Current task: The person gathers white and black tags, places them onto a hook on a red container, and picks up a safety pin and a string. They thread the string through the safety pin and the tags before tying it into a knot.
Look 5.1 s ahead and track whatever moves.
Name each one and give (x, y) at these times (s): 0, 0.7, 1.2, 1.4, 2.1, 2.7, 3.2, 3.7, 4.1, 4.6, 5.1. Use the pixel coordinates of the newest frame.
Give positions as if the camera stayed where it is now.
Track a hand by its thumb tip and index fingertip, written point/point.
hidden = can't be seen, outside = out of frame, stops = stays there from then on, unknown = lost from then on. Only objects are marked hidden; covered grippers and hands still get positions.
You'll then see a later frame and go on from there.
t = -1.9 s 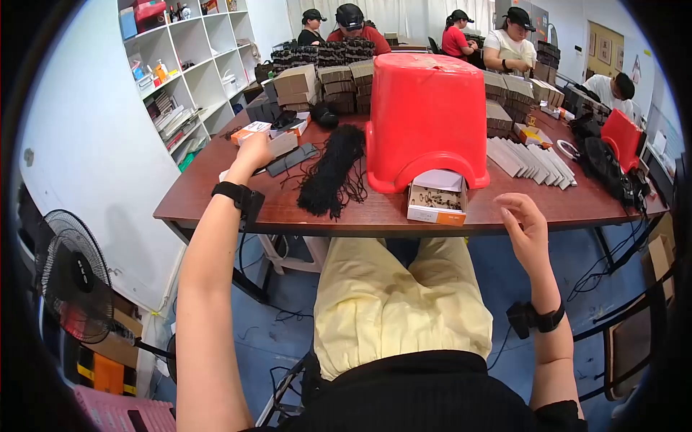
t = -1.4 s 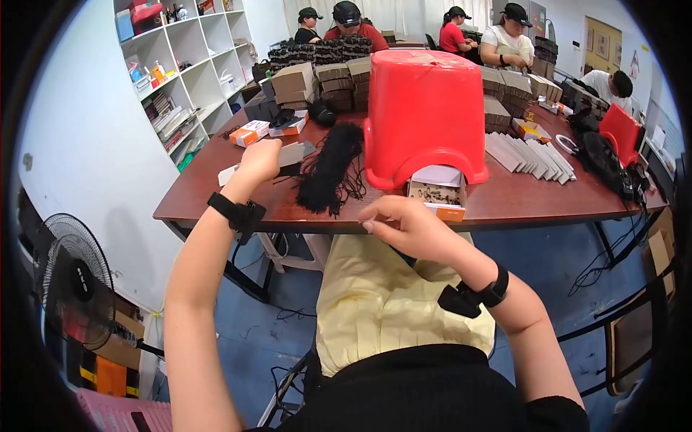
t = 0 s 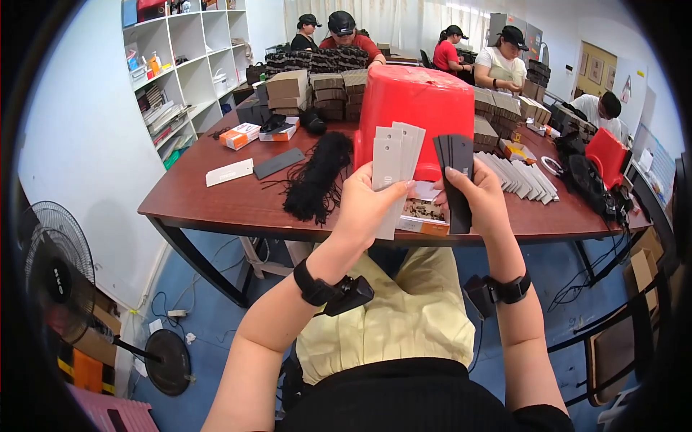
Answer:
stack of white tags: (395, 162) (393, 120) (389, 118) (389, 121) (387, 126) (381, 124) (385, 114) (407, 108) (414, 108) (418, 111) (389, 110)
stack of black tags: (456, 173) (459, 119) (436, 155) (437, 156) (437, 157) (444, 144) (456, 117) (450, 116) (452, 120) (454, 122) (481, 127)
left hand: (412, 183)/(404, 171) (405, 131)/(398, 121) (406, 131)/(400, 119) (408, 134)/(402, 122) (407, 139)/(394, 125) (398, 133)/(385, 122) (401, 124)/(391, 111) (416, 120)/(408, 105) (423, 117)/(414, 107) (426, 122)/(417, 114) (408, 120)/(401, 113)
right hand: (450, 170)/(448, 167) (445, 109)/(444, 115) (420, 152)/(420, 153) (420, 156)/(421, 155) (422, 163)/(427, 163) (437, 144)/(437, 142) (451, 112)/(449, 115) (441, 109)/(439, 110) (444, 108)/(442, 110) (445, 110)/(442, 110) (474, 117)/(475, 115)

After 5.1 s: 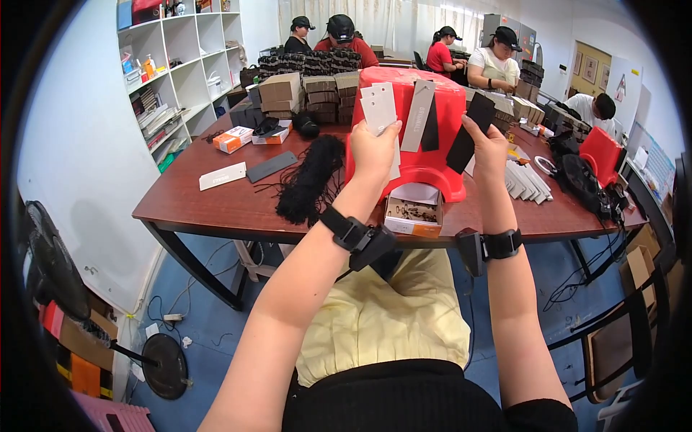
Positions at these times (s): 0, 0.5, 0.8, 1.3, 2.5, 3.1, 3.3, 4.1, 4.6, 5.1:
stack of white tags: (379, 112) (387, 113) (409, 110) (382, 111) (411, 108) (383, 117) (401, 115) (419, 119) stops
stack of black tags: (472, 127) (443, 124) (443, 124) (474, 124) (441, 124) (434, 123) (435, 124) (431, 136) (406, 128) (406, 128)
single white tag: hidden hidden hidden hidden hidden hidden hidden (379, 112) (269, 163) (265, 165)
left hand: (399, 122)/(392, 115) (399, 120)/(392, 110) (414, 120)/(408, 108) (397, 122)/(393, 118) (416, 109)/(412, 106) (391, 117)/(387, 110) (409, 115)/(404, 105) (390, 106)/(391, 111) (260, 175)/(257, 166) (259, 179)/(253, 169)
right hand: (465, 118)/(466, 116) (438, 110)/(440, 102) (434, 109)/(434, 102) (466, 116)/(466, 113) (435, 103)/(430, 103) (431, 102)/(432, 103) (428, 102)/(432, 106) (421, 108)/(426, 121) (429, 113)/(433, 129) (428, 113)/(432, 129)

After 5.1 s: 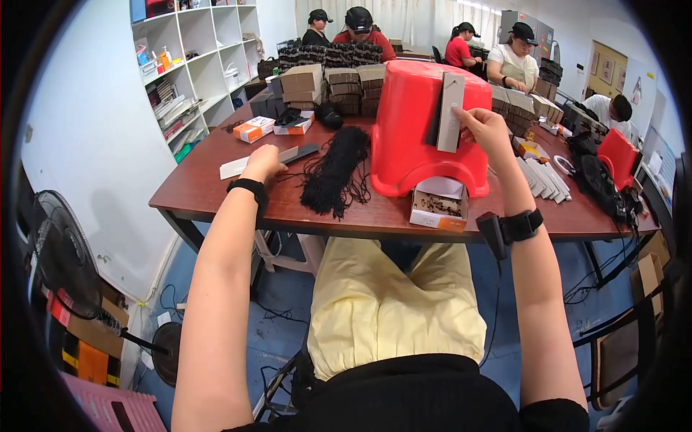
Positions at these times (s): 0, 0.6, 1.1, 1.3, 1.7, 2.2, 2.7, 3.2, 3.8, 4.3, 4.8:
single white tag: (288, 154) (264, 133) (401, 173) (411, 166) (439, 103) (446, 109) (444, 114) (452, 112) stops
single black tag: (305, 151) (287, 125) (449, 129) (455, 115) (454, 122) (453, 137) (460, 140) (464, 131) stops
left hand: (282, 169)/(276, 158) (281, 154)/(270, 155) (421, 184)/(394, 159) (426, 168)/(405, 159) (458, 100)/(425, 99) (467, 93)/(422, 96) (455, 90)/(450, 109) (361, 165)/(360, 165) (289, 156)/(296, 155) (292, 185)/(287, 184) (290, 183)/(295, 178)
right hand: (457, 108)/(459, 124) (463, 109)/(465, 120) (442, 129)/(437, 137) (451, 111)/(455, 128) (449, 117)/(456, 132) (452, 114)/(456, 128) (455, 114)/(461, 129) (486, 151)/(490, 157) (494, 190)/(495, 197) (491, 205)/(492, 213) (493, 212)/(495, 221)

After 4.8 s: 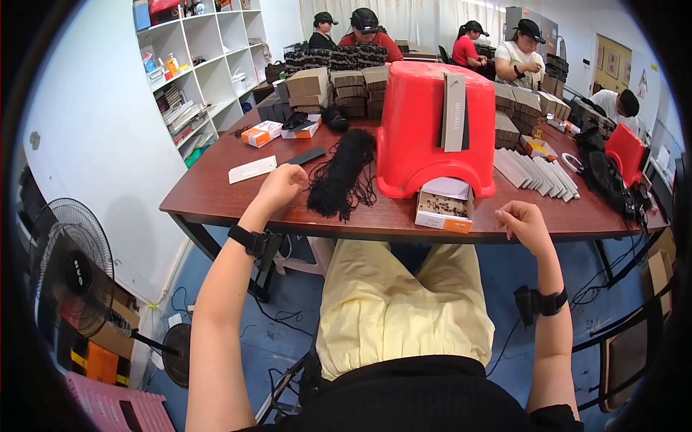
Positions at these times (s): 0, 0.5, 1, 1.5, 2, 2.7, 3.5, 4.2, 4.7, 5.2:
black string: (304, 187) (309, 190) (352, 183) (442, 182) (443, 182) (448, 189) (450, 203) (449, 219) (459, 303) (427, 245)
small safety pin: hidden hidden hidden hidden (450, 187) (458, 186) (455, 201) (453, 218) (456, 309) (430, 240)
left hand: (297, 186)/(302, 182) (305, 192)/(307, 189) (347, 161)/(344, 162) (444, 182)/(440, 182) (445, 179)/(441, 180) (441, 194)/(441, 193) (450, 203)/(448, 206) (444, 217)/(445, 214) (450, 305)/(454, 302) (418, 240)/(425, 239)
right hand: (499, 213)/(501, 221) (501, 216)/(502, 224) (482, 211)/(481, 214) (456, 212)/(456, 207) (455, 191)/(455, 189) (459, 191)/(462, 182) (459, 200)/(463, 191) (463, 230)/(448, 224) (497, 221)/(475, 213) (439, 284)/(424, 299)

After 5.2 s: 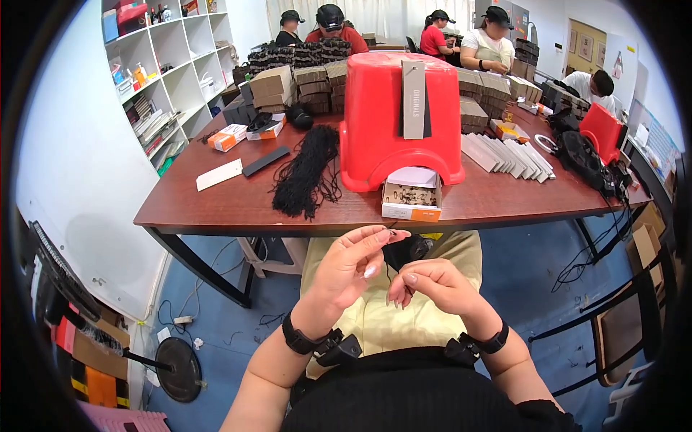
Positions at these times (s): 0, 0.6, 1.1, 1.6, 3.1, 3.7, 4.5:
black string: (390, 238) (420, 297) (401, 275) (418, 284) (429, 276) (424, 270) (412, 273)
small safety pin: (393, 232) (421, 270) (416, 249) (425, 271) hidden (433, 269) (417, 253)
left hand: (380, 233)/(388, 232) (416, 287)/(423, 281) (403, 256)/(413, 248) (414, 275)/(424, 269) (428, 272)/(432, 267) (423, 267)/(429, 269) (407, 254)/(417, 253)
right hand: (407, 277)/(393, 293) (419, 256)/(408, 259) (410, 267)/(407, 256) (435, 274)/(416, 252) (432, 257)/(429, 262) (428, 243)/(422, 250) (421, 256)/(424, 249)

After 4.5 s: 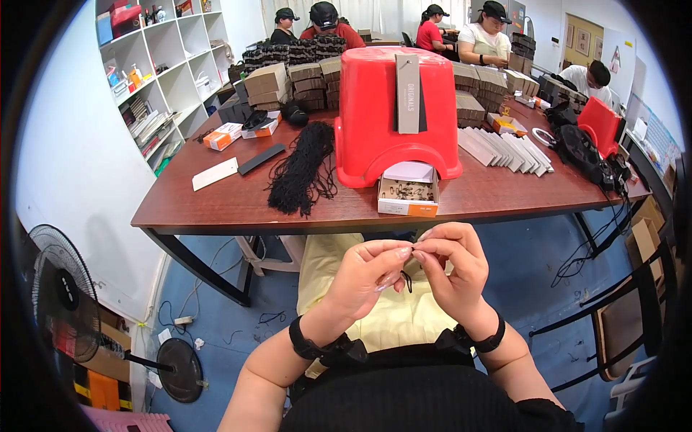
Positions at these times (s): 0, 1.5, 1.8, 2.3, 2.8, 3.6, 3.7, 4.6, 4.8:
black string: (409, 270) (411, 262) (411, 266) (405, 280) (416, 283) (438, 172) (433, 168) (425, 118) (420, 124)
small safety pin: (413, 249) (418, 261) (416, 273) hidden hidden hidden hidden hidden hidden
left hand: (403, 250)/(413, 249) (399, 267)/(404, 260) (392, 274)/(397, 270) (397, 282)/(398, 278) (410, 277)/(412, 272) (435, 174)/(440, 169) (430, 166)/(433, 161) (411, 107)/(397, 103) (410, 110)/(398, 109)
right hand: (418, 252)/(420, 245) (425, 261)/(426, 254) (426, 267)/(428, 258) (419, 285)/(417, 278) (451, 293)/(441, 272) (442, 168)/(439, 177) (438, 166)/(436, 174) (434, 128)/(432, 124) (427, 135)/(427, 127)

